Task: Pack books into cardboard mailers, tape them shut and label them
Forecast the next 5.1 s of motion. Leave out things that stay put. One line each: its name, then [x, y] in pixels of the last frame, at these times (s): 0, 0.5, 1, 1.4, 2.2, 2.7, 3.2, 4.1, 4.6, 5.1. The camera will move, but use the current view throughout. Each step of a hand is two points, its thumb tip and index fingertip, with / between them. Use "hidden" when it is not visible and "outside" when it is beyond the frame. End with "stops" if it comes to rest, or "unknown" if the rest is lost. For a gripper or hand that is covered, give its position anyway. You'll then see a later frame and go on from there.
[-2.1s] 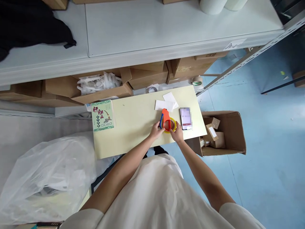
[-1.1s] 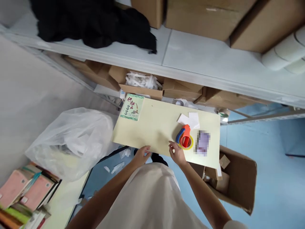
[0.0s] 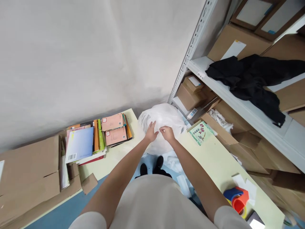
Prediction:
white foam wrap sheet: hidden [165, 122] [165, 115] [172, 112] [206, 100] outside [226, 159] [202, 163] [203, 158] [203, 158]
large translucent plastic bag: [161, 126] [162, 126] [164, 127] [160, 132] [161, 124] stops
left hand: [158, 133]/[158, 125] [159, 124]/[161, 125] [164, 113]/[164, 112] [165, 117]/[160, 100] [195, 88]/[195, 78] [210, 105]/[214, 95] [205, 135]/[207, 135] [188, 160]/[190, 152] [199, 138]/[196, 131] [199, 131]/[196, 131]
right hand: [161, 131]/[158, 131] [167, 128]/[166, 126] [166, 119]/[166, 118] [177, 109]/[175, 112] [230, 90]/[225, 89] outside [250, 202]/[260, 207] [205, 179]/[212, 173] [208, 152]/[210, 150] [209, 139]/[207, 138]

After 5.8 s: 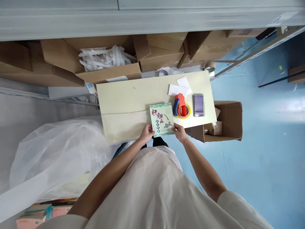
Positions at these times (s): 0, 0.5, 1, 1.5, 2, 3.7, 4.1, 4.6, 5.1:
green book: [162, 119] [161, 118] [160, 117] [155, 108] [136, 115] [137, 114] [136, 115] [123, 105] [113, 97]
white foam wrap sheet: [133, 125] [133, 125] [133, 125] [133, 121] [133, 118] [137, 117] [136, 118] [123, 107] [113, 100]
left hand: [155, 132]/[153, 127] [155, 131]/[152, 119] [152, 129]/[151, 117] [159, 119]/[156, 111] [130, 121]/[130, 119] [132, 119]/[131, 117] [131, 129]/[125, 124] [119, 118]/[113, 117] [111, 111]/[103, 110]
right hand: [172, 129]/[169, 124] [169, 126]/[174, 118] [167, 120]/[167, 118] [159, 120]/[161, 116] [132, 128]/[132, 120] [140, 122]/[146, 115] [146, 125]/[149, 118] [133, 117]/[134, 108] unknown

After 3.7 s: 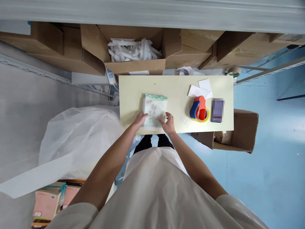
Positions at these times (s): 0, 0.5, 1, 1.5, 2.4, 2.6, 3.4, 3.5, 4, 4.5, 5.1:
green book: [155, 111] [154, 111] [142, 99] [135, 91] [134, 84] stops
white foam wrap sheet: [154, 114] [154, 114] [143, 102] [135, 93] [136, 88] stops
left hand: [149, 114]/[148, 113] [147, 125]/[141, 119] [137, 112]/[131, 110] [130, 104]/[122, 101] [131, 173]/[128, 168] [129, 205]/[125, 201] outside outside outside outside outside
right hand: [158, 119]/[163, 113] [162, 122]/[165, 116] [151, 113]/[152, 104] unknown

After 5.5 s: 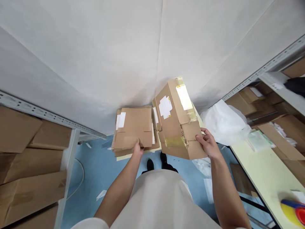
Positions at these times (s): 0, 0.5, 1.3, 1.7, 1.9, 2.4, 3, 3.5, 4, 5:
cardboard mailer box with white labels: [176, 120] [210, 133] outside outside outside outside outside outside outside outside
left hand: [139, 139]/[139, 138] [177, 139]/[175, 140] [282, 147]/[273, 139] outside outside outside outside outside outside [296, 157]/[290, 144]
right hand: [197, 136]/[197, 131] [229, 156]/[227, 149] outside outside outside outside outside outside outside outside

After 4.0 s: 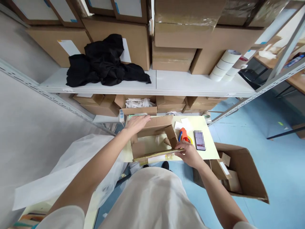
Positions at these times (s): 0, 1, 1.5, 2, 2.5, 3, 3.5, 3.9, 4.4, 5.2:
orange and blue tape dispenser: [184, 137] [184, 137] [184, 137] [184, 137] [184, 137] [184, 137] [184, 137] [185, 138] [182, 136] [174, 132]
cardboard mailer box with white labels: [153, 139] [155, 143] [160, 138] [163, 141] [161, 140] [163, 138] [164, 137] [163, 138] [160, 139] [157, 141]
left hand: [149, 120]/[149, 120] [140, 141]/[131, 129] [150, 132]/[146, 123] [152, 135]/[149, 125] [148, 134]/[147, 127] [150, 138]/[146, 130] [164, 149]/[161, 134] [164, 149]/[159, 134] [163, 152]/[159, 136] [158, 130]/[159, 131]
right hand: [174, 152]/[174, 151] [166, 140]/[178, 125] [181, 129]/[181, 126] [177, 137]/[178, 130] [173, 141]/[179, 130] [179, 134]/[180, 129] [182, 136]/[180, 131] [181, 142]/[183, 142] unknown

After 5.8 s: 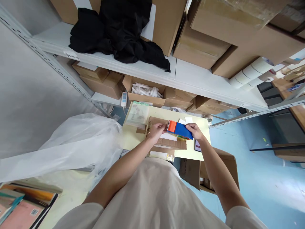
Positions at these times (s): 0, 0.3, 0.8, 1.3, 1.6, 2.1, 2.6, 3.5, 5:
orange and blue tape dispenser: [180, 130] [178, 128] [182, 130] [182, 131] [183, 131] [196, 133] [197, 137] [204, 140] [193, 140]
cardboard mailer box with white labels: [166, 137] [166, 137] [166, 137] [165, 135] [167, 135] [173, 133] [177, 132] [172, 132] [169, 132]
left hand: [168, 123]/[166, 127] [158, 122]/[156, 126] [142, 126]/[141, 129] [144, 125]/[143, 124] [154, 148]/[164, 122] [154, 146]/[162, 122] [159, 148]/[162, 123] [184, 152]/[188, 134] [147, 130]/[148, 123]
right hand: [186, 126]/[189, 132] [183, 124]/[187, 131] [185, 126]/[189, 133] [185, 127]/[188, 133] [185, 127]/[192, 134] [197, 130]/[204, 135] [199, 135]/[203, 140] [203, 137]/[208, 142] [177, 150]/[184, 134]

